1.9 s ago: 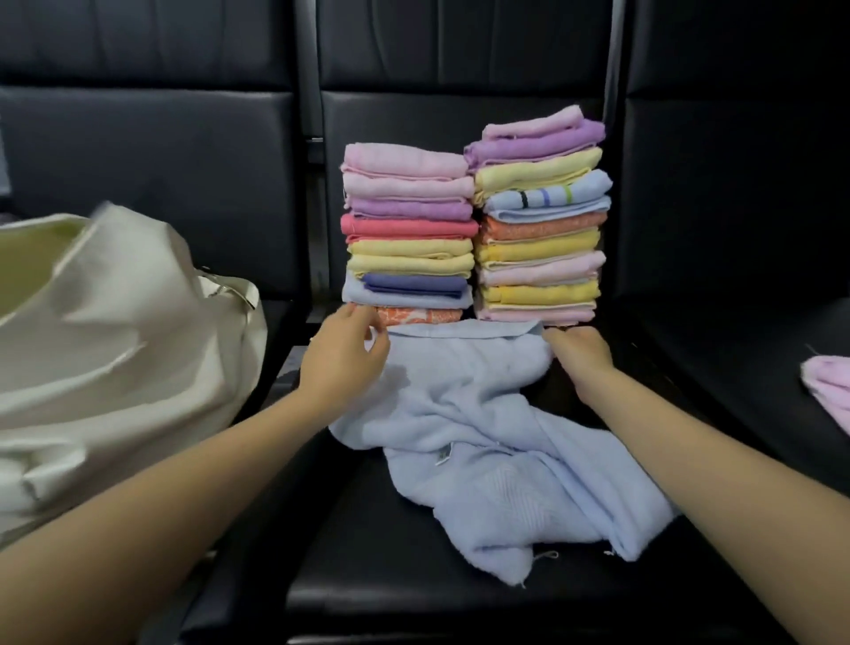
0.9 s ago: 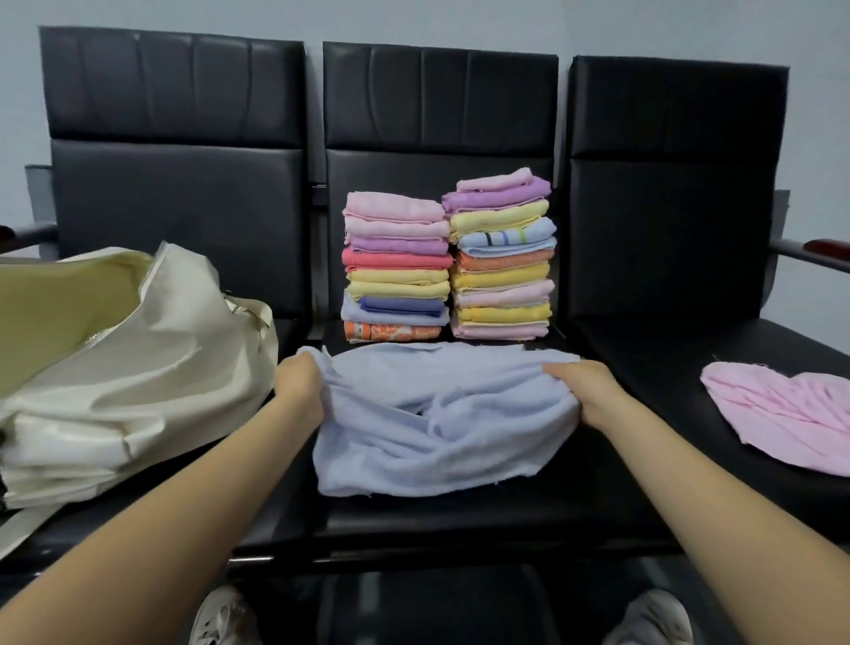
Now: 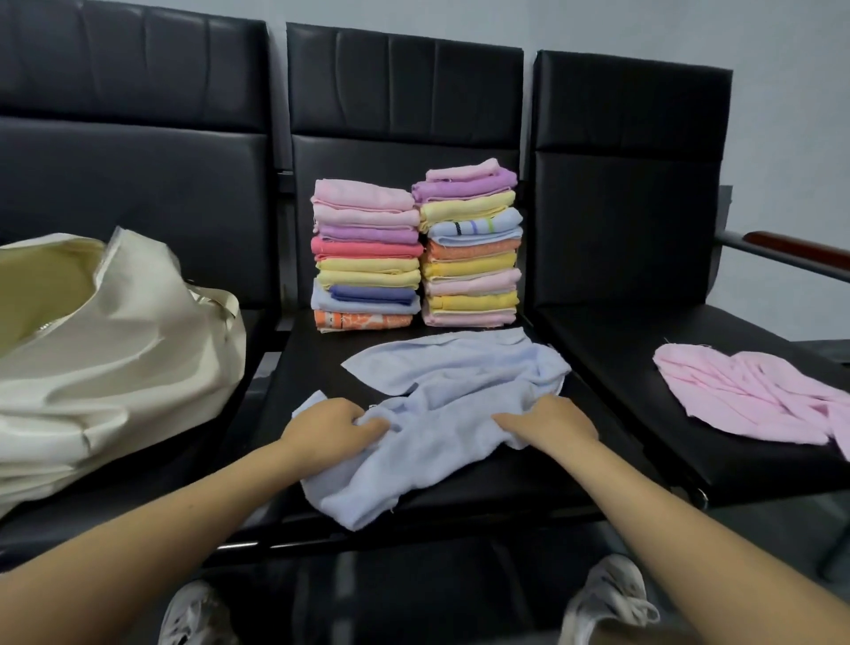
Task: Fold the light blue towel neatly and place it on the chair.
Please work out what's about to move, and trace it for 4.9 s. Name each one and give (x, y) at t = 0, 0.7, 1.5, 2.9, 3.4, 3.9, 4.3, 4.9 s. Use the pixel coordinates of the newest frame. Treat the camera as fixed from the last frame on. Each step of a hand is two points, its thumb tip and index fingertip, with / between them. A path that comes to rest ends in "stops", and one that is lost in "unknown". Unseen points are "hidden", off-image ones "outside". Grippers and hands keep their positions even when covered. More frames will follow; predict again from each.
light blue towel: (441, 415) (437, 404) (469, 398) (461, 388) (455, 382) (455, 387) (419, 453) (418, 451)
left hand: (387, 412)/(354, 445) (341, 365)/(353, 370) (341, 325)/(368, 336) (415, 398)/(388, 404) (386, 357)/(365, 385) (410, 370)/(396, 390) (345, 402)/(325, 418) (330, 407)/(329, 416)
right hand: (503, 426)/(524, 422) (559, 347)/(538, 349) (574, 331)/(557, 337) (542, 389)/(530, 384) (538, 331)/(533, 343) (498, 380)/(514, 397) (441, 397)/(460, 416) (452, 368)/(455, 379)

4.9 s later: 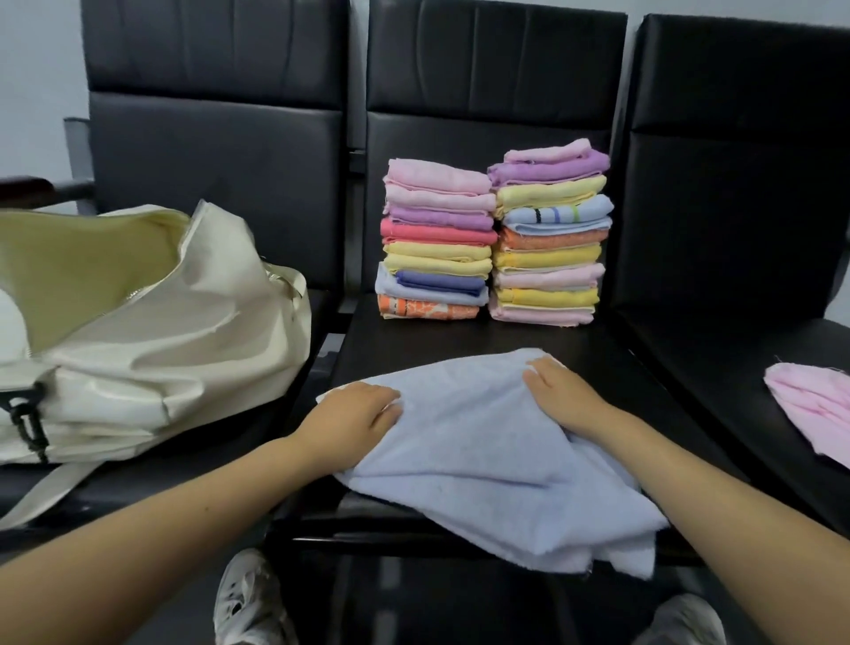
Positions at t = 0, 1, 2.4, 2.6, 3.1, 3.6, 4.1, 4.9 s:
light blue towel: (485, 455) (498, 460) (512, 310) (486, 370) (468, 449) (480, 440) (494, 439) (497, 443)
left hand: (400, 399)/(393, 407) (370, 389)/(359, 387) outside (399, 178)/(386, 203) (389, 309)/(372, 314) (381, 369)/(358, 353) (359, 420)/(351, 382) (461, 521)/(460, 492)
right hand: (526, 368)/(527, 380) (523, 363)/(526, 358) (732, 50)/(737, 50) (623, 214)/(614, 224) (550, 328)/(554, 324) (588, 392)/(600, 386) (666, 431)/(682, 465) (524, 556)/(519, 537)

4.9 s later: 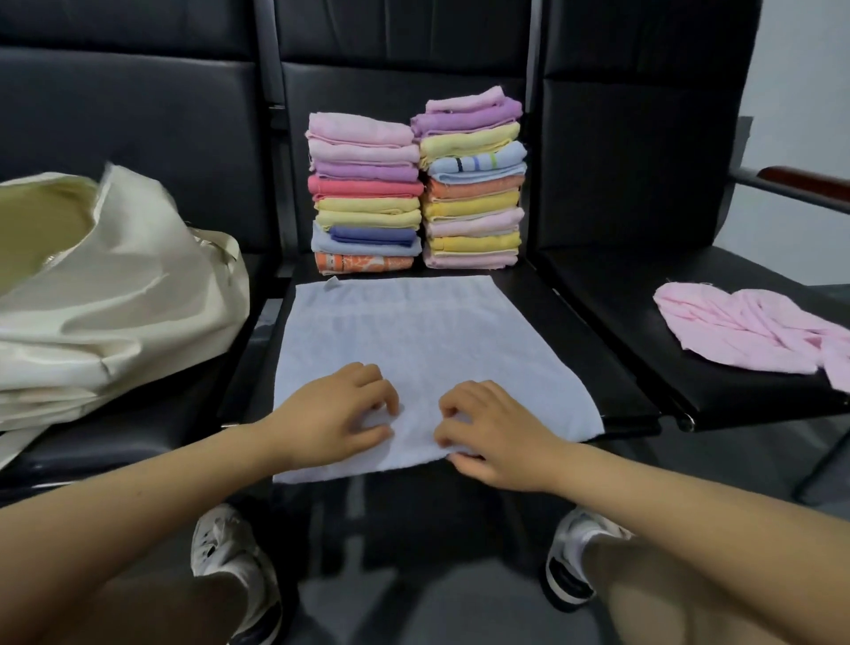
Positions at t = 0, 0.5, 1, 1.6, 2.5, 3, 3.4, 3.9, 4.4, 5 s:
light blue towel: (422, 366) (417, 346) (421, 349) (428, 364) (412, 360) (421, 353) (385, 351) (385, 354) (398, 347) (354, 342)
left hand: (393, 429)/(394, 410) (407, 420)/(403, 409) (401, 397)/(366, 407) (309, 359)/(304, 389) (302, 296)/(300, 296) (385, 347)/(373, 329) (351, 326)/(363, 328) (384, 332)/(379, 307) (378, 299)/(394, 304) (331, 318)/(318, 327)
right hand: (450, 452)/(446, 439) (428, 407)/(428, 402) (481, 416)/(469, 399) (577, 368)/(575, 385) (507, 298)/(510, 299) (494, 325)/(521, 334) (409, 291)/(410, 289) (406, 344)/(438, 351) (428, 292)/(430, 302) (372, 335)/(396, 340)

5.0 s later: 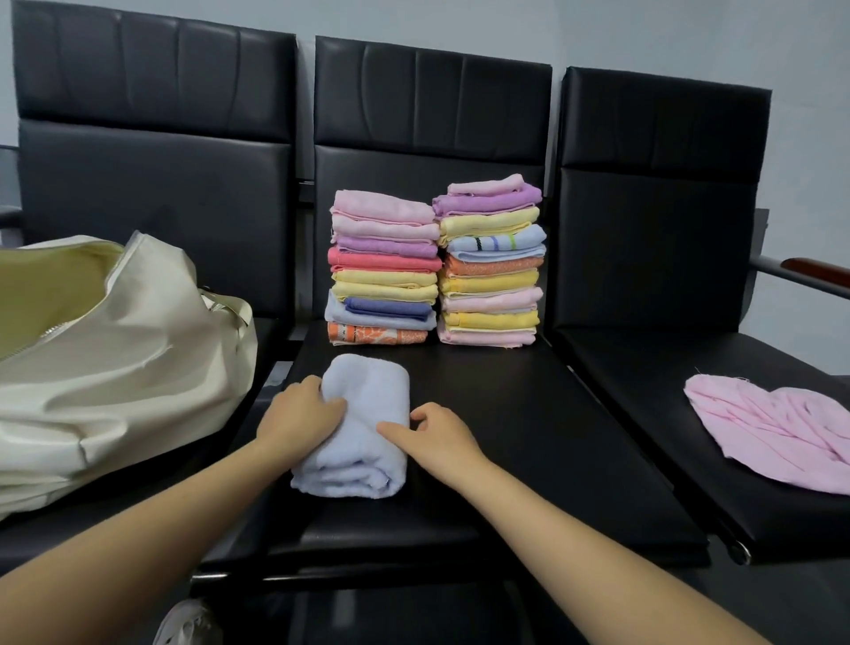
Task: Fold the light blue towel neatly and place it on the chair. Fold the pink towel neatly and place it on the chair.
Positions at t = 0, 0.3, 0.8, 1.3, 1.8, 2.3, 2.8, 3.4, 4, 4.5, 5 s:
light blue towel: (359, 426) (356, 426) (427, 402) (428, 358) (397, 194) (377, 202) (382, 198) stops
pink towel: (780, 431) (780, 431) (780, 431) (780, 431) (780, 431) (780, 431) (780, 431) (766, 443) (650, 413) (405, 408) (397, 393)
left hand: (336, 397)/(322, 406) (328, 401)/(319, 424) (390, 349)/(427, 379) (421, 349)/(417, 340) (358, 190)/(327, 152) (350, 197)/(342, 203) (450, 263)/(448, 245) (671, 428)/(675, 421) (667, 348)/(673, 377) (380, 317)/(415, 347) (289, 332)/(311, 333)
right hand: (378, 422)/(404, 426) (352, 430)/(387, 438) (441, 367)/(425, 385) (457, 391)/(448, 396) (439, 200)/(463, 168) (411, 200)/(422, 207) (519, 302)/(513, 291) (772, 396)/(815, 385) (679, 350)/(674, 366) (483, 311)/(460, 335) (536, 333)/(523, 330)

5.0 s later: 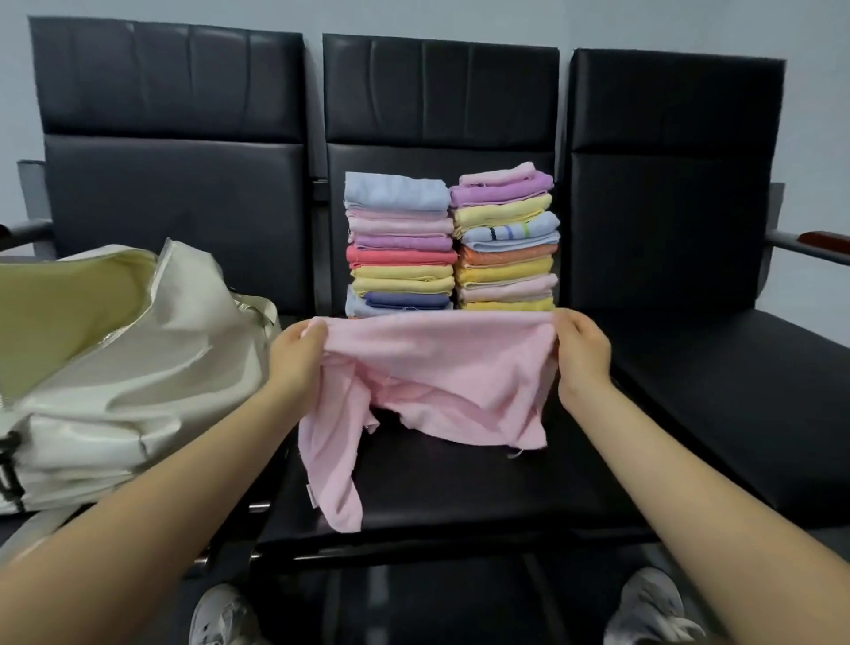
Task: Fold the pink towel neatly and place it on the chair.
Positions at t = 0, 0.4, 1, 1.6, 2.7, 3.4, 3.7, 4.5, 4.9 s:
pink towel: (418, 383) (413, 395) (405, 419) (442, 416) (459, 487) (448, 474) (449, 480) (437, 476) (447, 481)
left hand: (319, 329)/(341, 329) (344, 364)/(320, 351) (357, 358)/(362, 365) (376, 395)/(358, 418) (376, 432)/(360, 455) (377, 342)/(382, 341) (357, 354)/(366, 343) (389, 351)/(402, 361) (379, 337)/(364, 368)
right hand: (555, 320)/(543, 317) (444, 403)/(437, 418) (465, 351)/(458, 355) (473, 426)/(494, 426) (557, 427)/(577, 449) (490, 348)/(496, 351) (487, 358)/(482, 356) (468, 360)/(462, 368) (516, 340)/(509, 335)

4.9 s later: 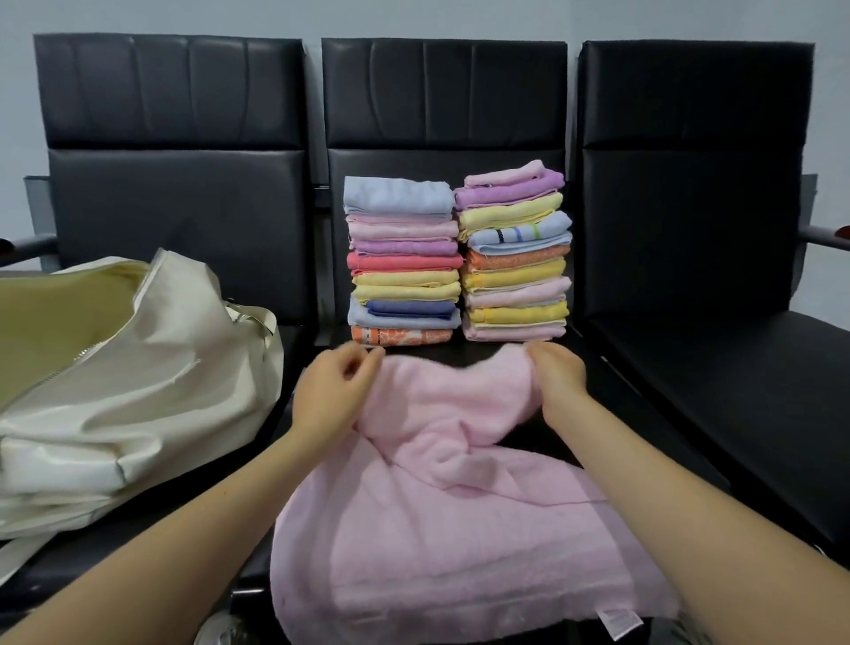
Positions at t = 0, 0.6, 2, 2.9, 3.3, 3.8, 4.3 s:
pink towel: (454, 503) (463, 519) (457, 519) (447, 519) (447, 522) (451, 521) (456, 488)
left hand: (377, 347)/(360, 381) (433, 406)/(418, 417) (438, 365)/(456, 371) (391, 333)/(397, 315) (411, 372)/(413, 340) (397, 367)/(388, 387) (379, 345)/(375, 335)
right hand: (527, 348)/(520, 343) (502, 414)/(508, 422) (475, 354)/(471, 342) (455, 397)/(468, 401) (449, 384)/(448, 385) (460, 377)/(460, 377) (518, 355)/(533, 367)

